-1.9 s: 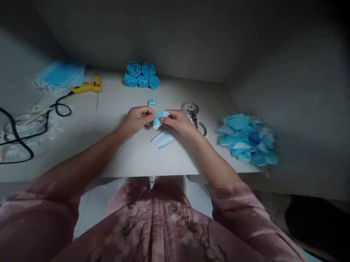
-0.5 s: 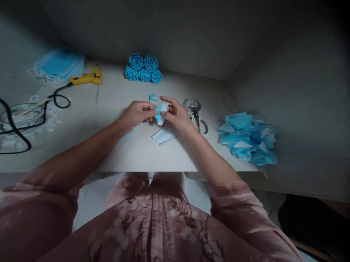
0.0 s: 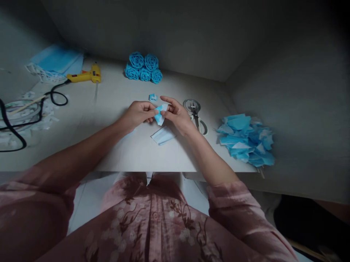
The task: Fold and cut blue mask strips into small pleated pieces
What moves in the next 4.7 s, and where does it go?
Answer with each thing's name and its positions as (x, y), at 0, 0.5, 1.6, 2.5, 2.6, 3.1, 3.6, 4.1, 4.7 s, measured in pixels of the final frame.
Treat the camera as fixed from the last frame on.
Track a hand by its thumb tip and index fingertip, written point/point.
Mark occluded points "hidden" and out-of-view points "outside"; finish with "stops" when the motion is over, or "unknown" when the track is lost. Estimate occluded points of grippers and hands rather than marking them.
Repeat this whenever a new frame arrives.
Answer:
blue and white folded mask piece: (161, 114) (161, 112) (159, 115) (159, 114) (158, 113) (159, 109) (157, 104) stops
left hand: (161, 113)/(155, 115) (162, 110)/(157, 115) (162, 113)/(158, 114) (160, 110)/(155, 112) (160, 110)/(155, 112) (160, 105)/(155, 110) (160, 103)/(156, 105) (161, 99)/(156, 103) (160, 102)/(154, 104)
right hand: (158, 112)/(158, 98) (158, 111)/(159, 97) (161, 108)/(159, 110) (165, 110)/(155, 107) (168, 108)/(158, 99) (161, 113)/(155, 111) (158, 112)/(157, 110) (169, 104)/(164, 93) (166, 106)/(165, 89)

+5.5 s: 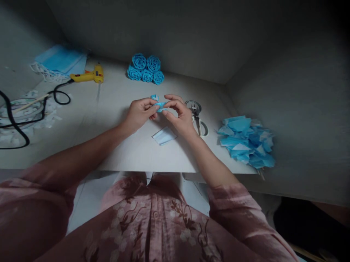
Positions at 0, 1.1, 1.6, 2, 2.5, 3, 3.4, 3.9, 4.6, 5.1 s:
blue and white folded mask piece: (161, 107) (162, 108) (161, 107) (163, 108) (164, 111) (160, 118) (159, 115) (159, 112) (166, 108) (165, 110)
left hand: (166, 106)/(159, 107) (160, 101)/(160, 105) (162, 106)/(156, 109) (162, 107)/(155, 109) (166, 106)/(160, 112) (166, 113)/(158, 116) (164, 110)/(159, 114) (162, 109)/(158, 111) (162, 104)/(159, 108) (164, 112)/(159, 111)
right hand: (161, 111)/(161, 107) (162, 108)/(164, 94) (161, 113)/(161, 93) (169, 106)/(165, 94) (165, 108)/(164, 95) (163, 110)/(163, 109) (164, 110)/(162, 111) (167, 106)/(164, 98) (169, 105)/(167, 98) (165, 108)/(164, 100)

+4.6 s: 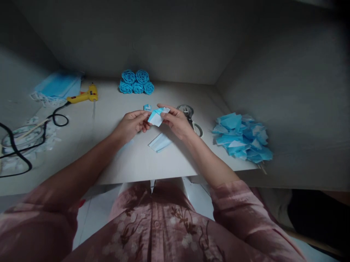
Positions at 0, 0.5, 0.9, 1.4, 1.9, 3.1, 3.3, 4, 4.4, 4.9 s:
blue and white folded mask piece: (157, 116) (157, 119) (156, 119) (154, 120) (156, 118) (156, 119) (156, 119) (155, 120) (153, 120) (154, 123)
left hand: (152, 113)/(151, 117) (156, 120)/(151, 120) (155, 121)/(151, 121) (152, 119)/(150, 119) (155, 117)/(150, 120) (156, 121)/(151, 123) (154, 116)/(151, 122) (150, 115)/(148, 122) (155, 118)/(151, 125) (155, 122)/(151, 127)
right hand: (159, 114)/(157, 107) (156, 117)/(154, 109) (154, 118)/(152, 110) (153, 119)/(151, 110) (153, 119)/(152, 109) (154, 120)/(152, 110) (153, 121)/(152, 111) (153, 120)/(152, 110) (151, 119)/(151, 109) (151, 116)/(155, 118)

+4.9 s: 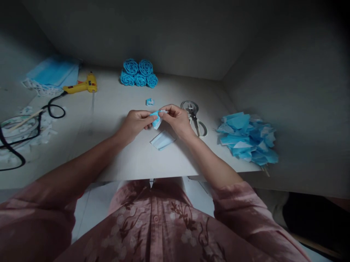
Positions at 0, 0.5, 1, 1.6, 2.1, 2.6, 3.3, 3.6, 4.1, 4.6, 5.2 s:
blue and white folded mask piece: (157, 119) (154, 118) (155, 117) (153, 114) (154, 109) (152, 112) (153, 111) (154, 113) (157, 119) (153, 115) (154, 110)
left hand: (158, 118)/(154, 123) (157, 114)/(153, 119) (158, 112)/(155, 117) (154, 110)/(152, 111) (155, 109)/(153, 112) (153, 109)/(151, 112) (155, 109)/(153, 112) (156, 110)/(154, 113) (159, 115)/(157, 120) (155, 111)/(153, 114) (157, 110)/(153, 113)
right hand: (155, 112)/(158, 113) (161, 113)/(153, 111) (163, 113)/(151, 111) (158, 118)/(147, 116) (155, 116)/(154, 116) (155, 118)/(154, 112) (156, 117)/(152, 117) (165, 109)/(161, 99) (158, 112)/(159, 103) (162, 113)/(159, 98) (155, 118)/(154, 118)

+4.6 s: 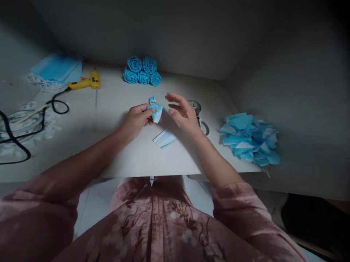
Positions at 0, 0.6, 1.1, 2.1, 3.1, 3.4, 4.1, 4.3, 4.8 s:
left hand: (159, 109)/(156, 112) (161, 108)/(156, 111) (160, 110)/(158, 111) (163, 111)/(160, 113) (161, 115)/(159, 115) (157, 114)/(155, 114) (159, 112)/(154, 113) (159, 113)/(154, 115) (161, 118)/(155, 120)
right hand: (166, 111)/(163, 96) (158, 116)/(157, 116) (161, 111)/(161, 112) (162, 109)/(164, 97) (159, 113)/(160, 97) (176, 98)/(173, 88) (198, 108)/(194, 108) (202, 107)/(199, 107) (169, 114)/(164, 114)

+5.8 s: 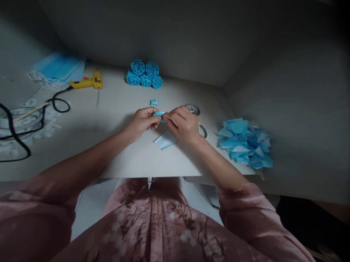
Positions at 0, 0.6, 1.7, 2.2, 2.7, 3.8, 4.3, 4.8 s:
left hand: (163, 119)/(159, 119) (164, 120)/(159, 121) (163, 115)/(159, 120) (165, 118)/(161, 117) (161, 118)/(157, 119) (165, 112)/(161, 117) (164, 120)/(161, 120) (162, 121)/(159, 119)
right hand: (165, 116)/(162, 119) (170, 109)/(168, 115) (165, 117)/(162, 119) (164, 113)/(162, 112) (162, 115)/(159, 117) (166, 110)/(161, 102) (167, 111)/(163, 101) (163, 118)/(159, 103)

